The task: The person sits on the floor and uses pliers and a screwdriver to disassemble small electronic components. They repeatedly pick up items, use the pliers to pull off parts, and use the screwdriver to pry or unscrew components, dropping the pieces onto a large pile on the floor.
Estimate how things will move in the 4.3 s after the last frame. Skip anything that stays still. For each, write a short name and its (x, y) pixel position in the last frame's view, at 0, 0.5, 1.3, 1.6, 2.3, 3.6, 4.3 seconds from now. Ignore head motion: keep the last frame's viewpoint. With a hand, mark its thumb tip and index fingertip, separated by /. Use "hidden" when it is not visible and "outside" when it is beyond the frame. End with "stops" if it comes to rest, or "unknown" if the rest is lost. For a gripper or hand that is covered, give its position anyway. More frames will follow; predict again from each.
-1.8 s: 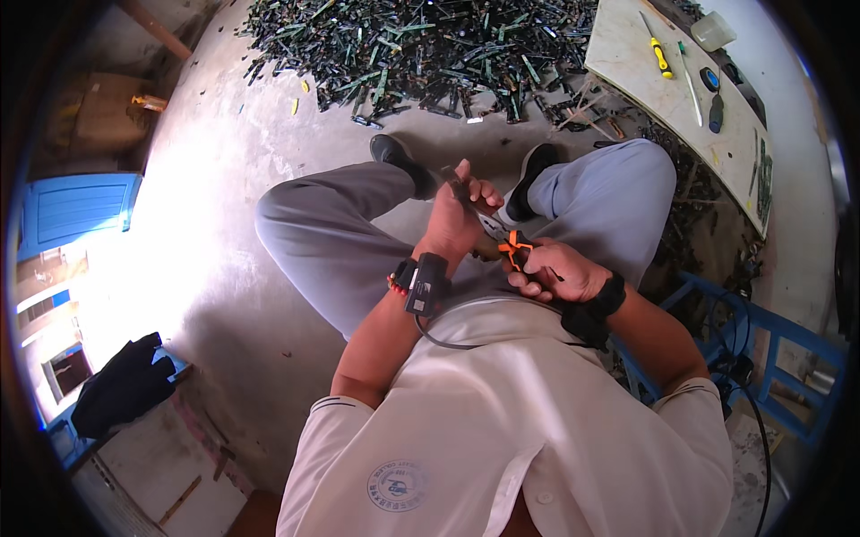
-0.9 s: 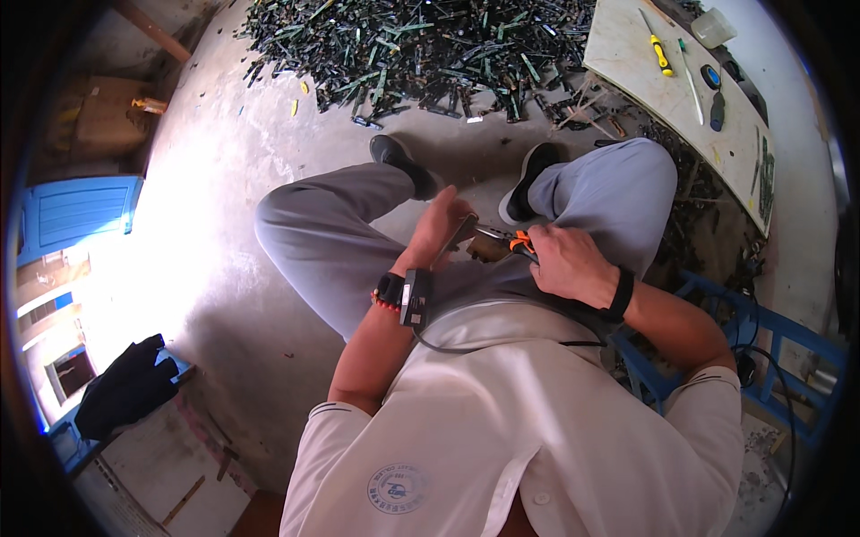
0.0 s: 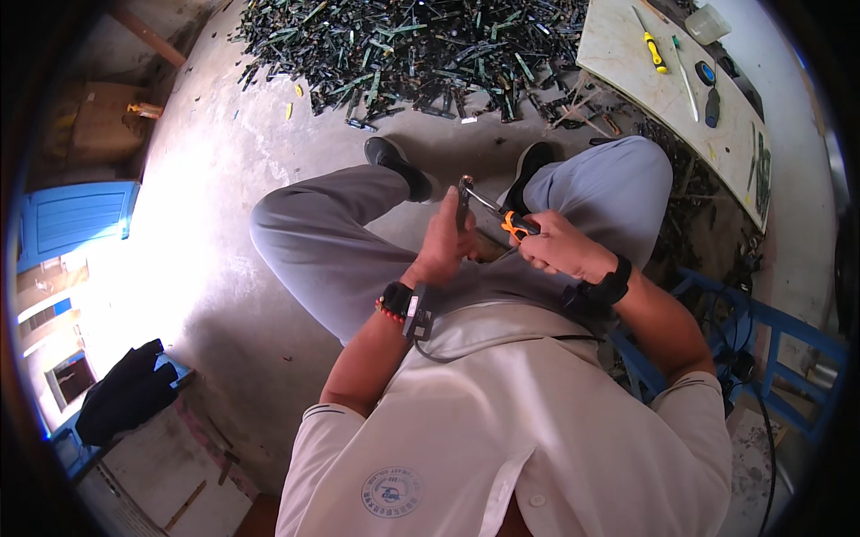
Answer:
orange and black needle-nose pliers: (511, 222) (519, 227) (507, 229) (518, 191) (514, 158) (641, 71) (639, 69)
slim black electronic component: (462, 205) (455, 200) (460, 203) (465, 202) (486, 215) (475, 210) (468, 215)
left hand: (449, 190)/(463, 229) (443, 185)/(457, 218) (447, 189)/(461, 221) (453, 188)/(463, 223) (473, 193)/(488, 233) (462, 192)/(477, 229) (459, 194)/(471, 230)
right hand: (526, 251)/(519, 248) (533, 250)/(514, 252) (520, 248)/(503, 254) (511, 212)/(512, 214) (502, 182)/(499, 173) (631, 73)/(653, 83) (699, 102)/(707, 103)

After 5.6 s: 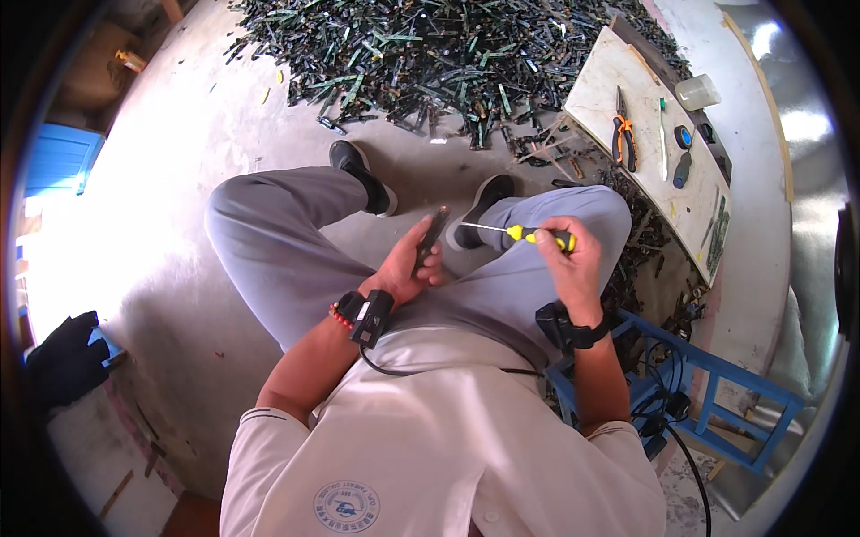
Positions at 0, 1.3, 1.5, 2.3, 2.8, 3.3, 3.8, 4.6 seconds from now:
yellow and black screwdriver: (527, 235) (503, 226) (505, 224) (488, 238) (509, 217) (518, 224) (525, 211) (630, 164)
slim black electronic component: (431, 235) (438, 234) (436, 235) (442, 238) (445, 239) (450, 239) (437, 225) (437, 225)
right hand: (538, 235)/(542, 228) (519, 219)/(520, 219) (521, 215)/(519, 221) (503, 238)/(509, 232) (530, 209)/(529, 210) (538, 204)/(537, 210) (553, 201)/(550, 207) (648, 174)/(647, 170)

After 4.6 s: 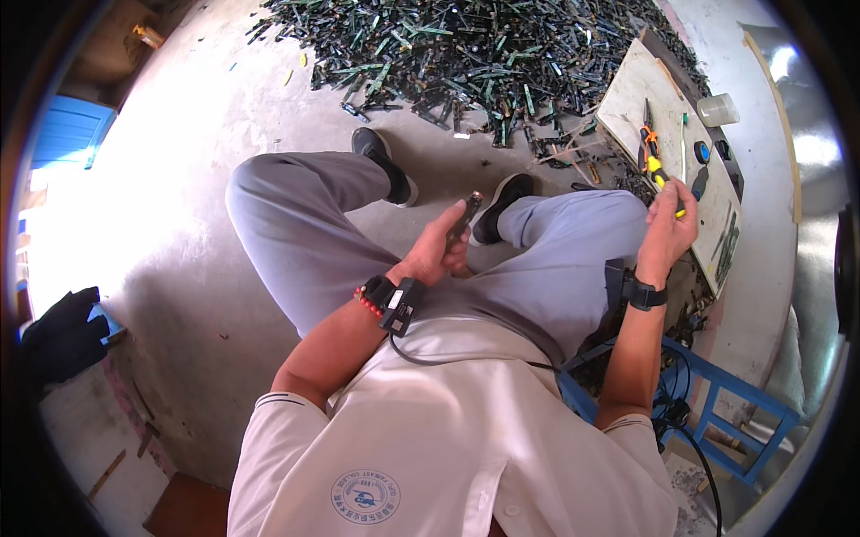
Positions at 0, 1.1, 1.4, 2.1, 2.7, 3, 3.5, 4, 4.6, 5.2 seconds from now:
orange and black needle-nose pliers: (649, 136) (649, 136) (650, 136) (573, 211) (507, 258) stops
yellow and black screwdriver: (658, 173) (677, 144) (678, 152) stops
left hand: (460, 201)/(459, 239) (450, 202)/(453, 241) (451, 202)/(453, 240) (456, 202)/(457, 239) (460, 205)/(459, 241) (463, 209)/(461, 243) (466, 211)/(459, 246) (469, 213)/(459, 247) (479, 229)/(463, 249) (475, 231)/(459, 249)
right hand: (671, 184)/(669, 180) (664, 141)/(675, 140) (625, 141)/(649, 152) (590, 228)/(555, 220) (519, 290)/(491, 282) (515, 284)/(489, 286) (521, 285)/(490, 288) (516, 279)/(487, 286) (515, 271)/(488, 282) (518, 269)/(491, 280)

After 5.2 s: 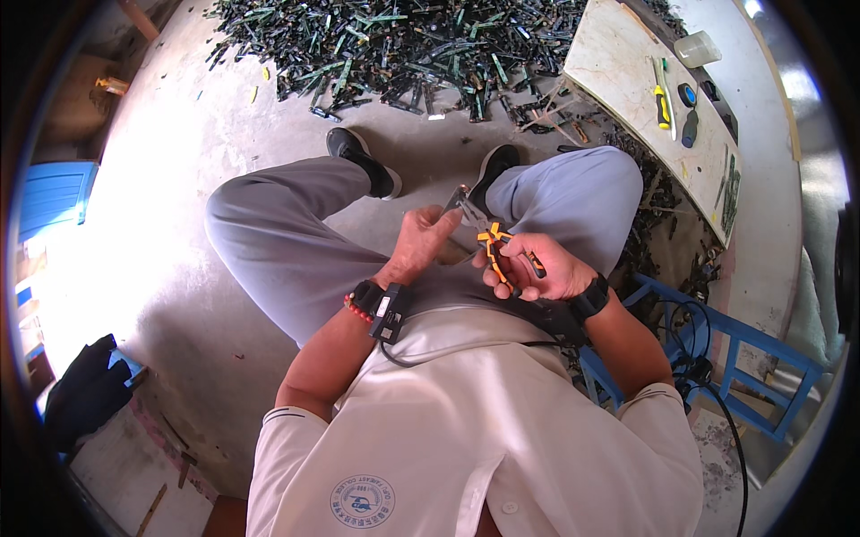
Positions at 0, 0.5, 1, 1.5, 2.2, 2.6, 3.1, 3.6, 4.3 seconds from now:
orange and black needle-nose pliers: (490, 236) (487, 236) (497, 236) (499, 238) (476, 259) (482, 244) (495, 235) (499, 232) (496, 245)
slim black electronic component: (454, 204) (452, 202) (454, 199) (451, 206) (445, 206) (439, 198) (432, 220) (437, 228) (421, 228)
left hand: (457, 214)/(445, 235) (457, 210)/(446, 232) (439, 194)/(447, 231) (425, 185)/(444, 223) (429, 195)/(442, 224) (424, 180)/(448, 219) (434, 190)/(449, 230) (441, 207)/(448, 235) (427, 205)/(452, 203)
right hand: (506, 248)/(480, 263) (497, 247)/(478, 262) (502, 262)/(493, 259) (513, 260)/(519, 242) (487, 283)/(481, 282) (498, 265)/(495, 250) (519, 240)/(517, 232) (526, 232)/(521, 223) (512, 266)/(496, 271)

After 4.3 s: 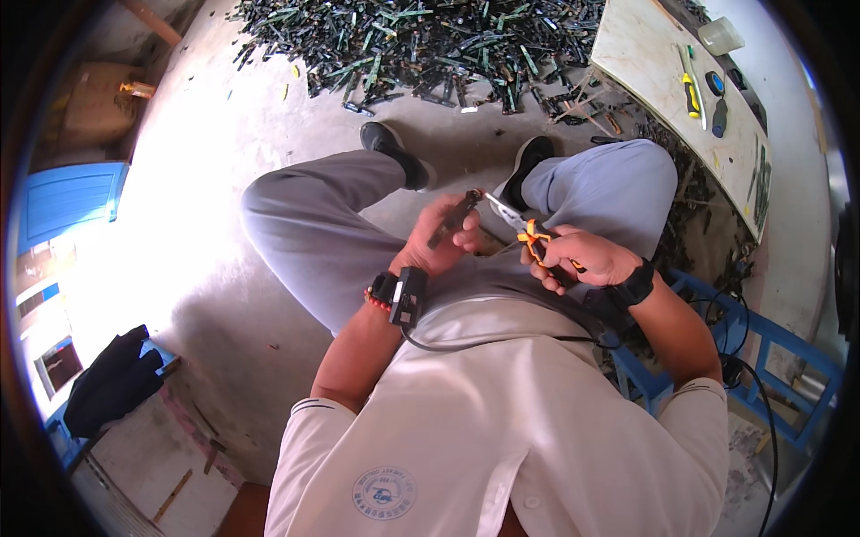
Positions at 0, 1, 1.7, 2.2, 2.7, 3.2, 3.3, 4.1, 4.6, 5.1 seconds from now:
orange and black needle-nose pliers: (529, 236) (516, 234) (508, 229) (504, 230) (507, 229) (502, 226) (498, 230) (511, 221) (507, 241) (500, 260)
slim black electronic component: (454, 219) (453, 220) (458, 224) (455, 222) (452, 213) (454, 203) (452, 205) (459, 187) (475, 211) (465, 204)
left hand: (460, 196)/(485, 194) (460, 195)/(483, 195) (461, 194)/(476, 199) (458, 195)/(473, 202) (443, 180)/(471, 196) (440, 186)/(455, 223) (440, 185)/(454, 224) (424, 172)/(453, 206) (462, 191)/(474, 221) (448, 183)/(463, 220)
right hand: (545, 257)/(530, 262) (533, 260)/(544, 257) (524, 255)/(531, 262) (513, 253)/(521, 258) (510, 248)/(511, 250) (508, 240)/(514, 244) (500, 252)/(501, 256) (523, 244)/(528, 226) (530, 250)/(534, 239) (505, 279)/(510, 287)

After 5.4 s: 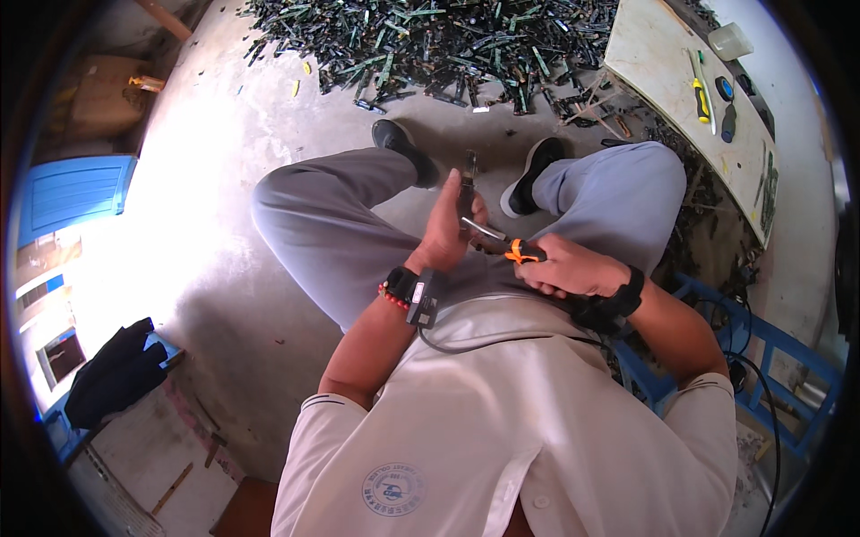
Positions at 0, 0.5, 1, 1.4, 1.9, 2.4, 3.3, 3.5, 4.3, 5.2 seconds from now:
orange and black needle-nose pliers: (516, 250) (540, 210) (528, 164) (515, 185) (587, 172) (614, 186) (562, 226) (544, 234) (495, 264) (531, 239)
slim black electronic component: (468, 192) (471, 194) (493, 222) (495, 235) (529, 206) (533, 196) (506, 216) (497, 227) (478, 216) (483, 225)
left hand: (452, 169)/(470, 210) (459, 172)/(471, 220) (492, 190)/(492, 240) (511, 212)/(507, 251) (483, 178)/(502, 227) (484, 184)/(496, 223) (485, 179)/(494, 215) (476, 178)/(492, 218) (452, 165)/(485, 209) (461, 170)/(488, 216)
right hand: (520, 276)/(525, 279) (545, 232)/(527, 222) (511, 181)/(510, 170) (498, 204)/(495, 194) (544, 171)/(546, 164) (578, 178)/(581, 166) (529, 240)/(533, 218) (516, 253)/(522, 227) (504, 265)/(488, 244) (537, 258)/(518, 257)

